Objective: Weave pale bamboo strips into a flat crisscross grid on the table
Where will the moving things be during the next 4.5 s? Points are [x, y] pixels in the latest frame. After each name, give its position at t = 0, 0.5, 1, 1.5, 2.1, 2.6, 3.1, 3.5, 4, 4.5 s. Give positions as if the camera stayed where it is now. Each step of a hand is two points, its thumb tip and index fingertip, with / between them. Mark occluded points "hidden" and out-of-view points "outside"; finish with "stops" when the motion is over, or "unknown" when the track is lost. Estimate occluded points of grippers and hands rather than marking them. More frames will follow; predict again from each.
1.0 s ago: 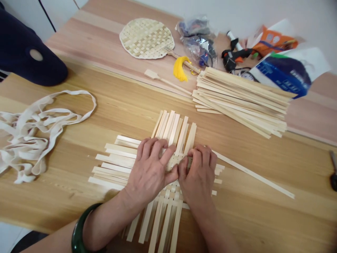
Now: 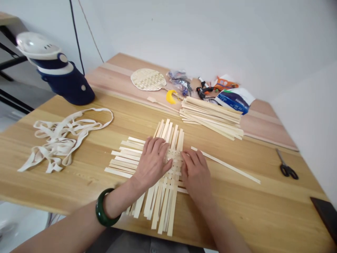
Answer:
single pale bamboo strip: [225, 164] [225, 164] [225, 164] [224, 164] [201, 141] [202, 140] [207, 133] [215, 151] [207, 152] [204, 150]
left hand: [170, 157]/[169, 146] [169, 167]/[174, 153] [169, 168]/[174, 153] [177, 147]/[181, 143] [177, 147]/[183, 146] [176, 147]/[183, 143] [182, 148]/[181, 149] [177, 148]/[183, 145] [174, 140]/[181, 141] [173, 139]/[178, 139]
right hand: [186, 161]/[180, 153] [182, 166]/[178, 155] [213, 157]/[211, 158] [216, 159]/[213, 161] [191, 137]/[187, 135] [186, 134]/[186, 133] [194, 124]/[193, 128] [194, 143]/[199, 150] [189, 144]/[190, 149] [180, 141]/[182, 142]

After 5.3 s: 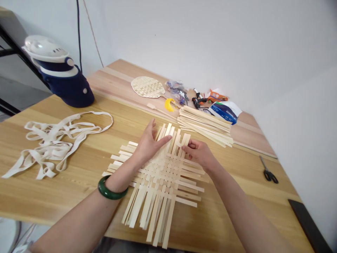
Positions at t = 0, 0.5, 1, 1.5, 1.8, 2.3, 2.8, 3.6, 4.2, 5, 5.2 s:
woven bamboo strip grid: [159, 174] [147, 181] [138, 179] [135, 178] [136, 177] [138, 180] [138, 181] [139, 182] [137, 183] [140, 184] [142, 184]
single pale bamboo strip: [204, 160] [199, 161] [189, 156] [185, 158] [184, 158] [187, 159] [187, 162] [188, 163] [189, 160] [195, 165] [196, 164]
left hand: [171, 135]/[155, 118] [162, 139]/[162, 135] [157, 141]/[156, 137] [154, 142]/[154, 137] [154, 141]/[154, 137] [156, 142]/[156, 141] [157, 143]/[157, 143] [158, 143]/[159, 143] [160, 143]/[162, 140] [162, 146]/[160, 142] [161, 147]/[162, 142]
right hand: [181, 147]/[182, 147] [172, 148]/[174, 147] [163, 147]/[163, 146] [160, 148]/[162, 151] [159, 145]/[162, 150] [165, 147]/[165, 153] [165, 152]/[167, 158] [171, 154]/[169, 161] [164, 150]/[171, 154] [170, 153]/[174, 155] [172, 152]/[173, 154]

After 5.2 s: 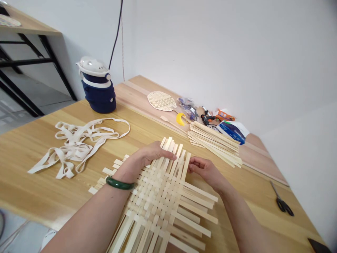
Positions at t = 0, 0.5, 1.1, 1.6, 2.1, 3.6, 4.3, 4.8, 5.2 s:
single pale bamboo strip: [211, 181] [209, 180] [220, 186] [210, 183] [210, 182] [209, 182] [209, 182] [206, 183] [203, 184]
left hand: [177, 159]/[176, 155] [177, 156]/[176, 155] [176, 157]/[174, 156] [176, 154]/[173, 154] [178, 153]/[173, 155] [179, 155]/[174, 155] [171, 159]/[168, 153] [175, 162]/[174, 155] [173, 161]/[173, 156]
right hand: [187, 166]/[186, 168] [185, 165]/[184, 167] [189, 168]/[188, 171] [186, 166]/[187, 166] [184, 165]/[189, 172] [188, 168]/[195, 179] [189, 168]/[195, 181] [177, 153]/[180, 150] [175, 157]/[179, 160]

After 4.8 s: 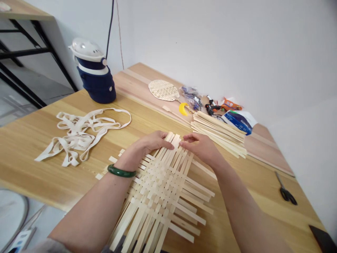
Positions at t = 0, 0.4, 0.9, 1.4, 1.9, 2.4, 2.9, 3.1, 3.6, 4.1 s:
right hand: [179, 143]/[182, 140] [177, 147]/[181, 149] [177, 148]/[176, 148] [176, 149]/[174, 149] [186, 146]/[187, 141] [200, 163]/[205, 172] [196, 163]/[195, 168] [195, 163]/[194, 168] [195, 163]/[194, 169] [194, 146]/[196, 140]

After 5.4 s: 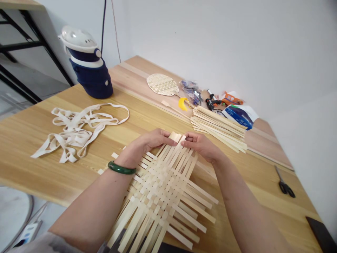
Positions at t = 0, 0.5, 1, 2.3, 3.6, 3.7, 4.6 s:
woven bamboo strip grid: [161, 186] [161, 183] [160, 183] [159, 185] [159, 183] [159, 184] [174, 184]
left hand: [182, 147]/[178, 145] [179, 145]/[176, 143] [180, 144]/[175, 143] [182, 145]/[178, 146] [171, 140]/[165, 138] [172, 142]/[166, 139] [188, 146]/[182, 143]
right hand: [180, 143]/[182, 143] [188, 154]/[193, 158] [190, 157]/[199, 166] [190, 157]/[198, 168] [197, 156]/[199, 166] [197, 156]/[200, 167] [203, 158]/[208, 169]

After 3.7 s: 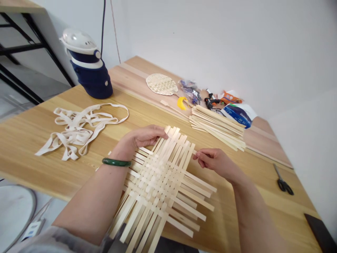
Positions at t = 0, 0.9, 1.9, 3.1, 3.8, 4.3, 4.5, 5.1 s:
woven bamboo strip grid: [157, 180] [172, 180] [171, 178] [173, 180] [173, 181] [171, 180] stops
single pale bamboo strip: [206, 163] [214, 164] [211, 163] [210, 162] stops
left hand: [170, 140]/[164, 138] [186, 144]/[180, 141] [186, 142]/[180, 139] [182, 144]/[175, 142] [181, 142]/[170, 142] [182, 145]/[172, 139] [182, 145]/[172, 139] [177, 143]/[172, 141]
right hand: [195, 153]/[198, 165] [201, 155]/[206, 166] [203, 157]/[205, 166] [202, 158]/[202, 165] [202, 158]/[200, 164] [202, 156]/[197, 159] [202, 157]/[198, 161] [202, 157]/[200, 163]

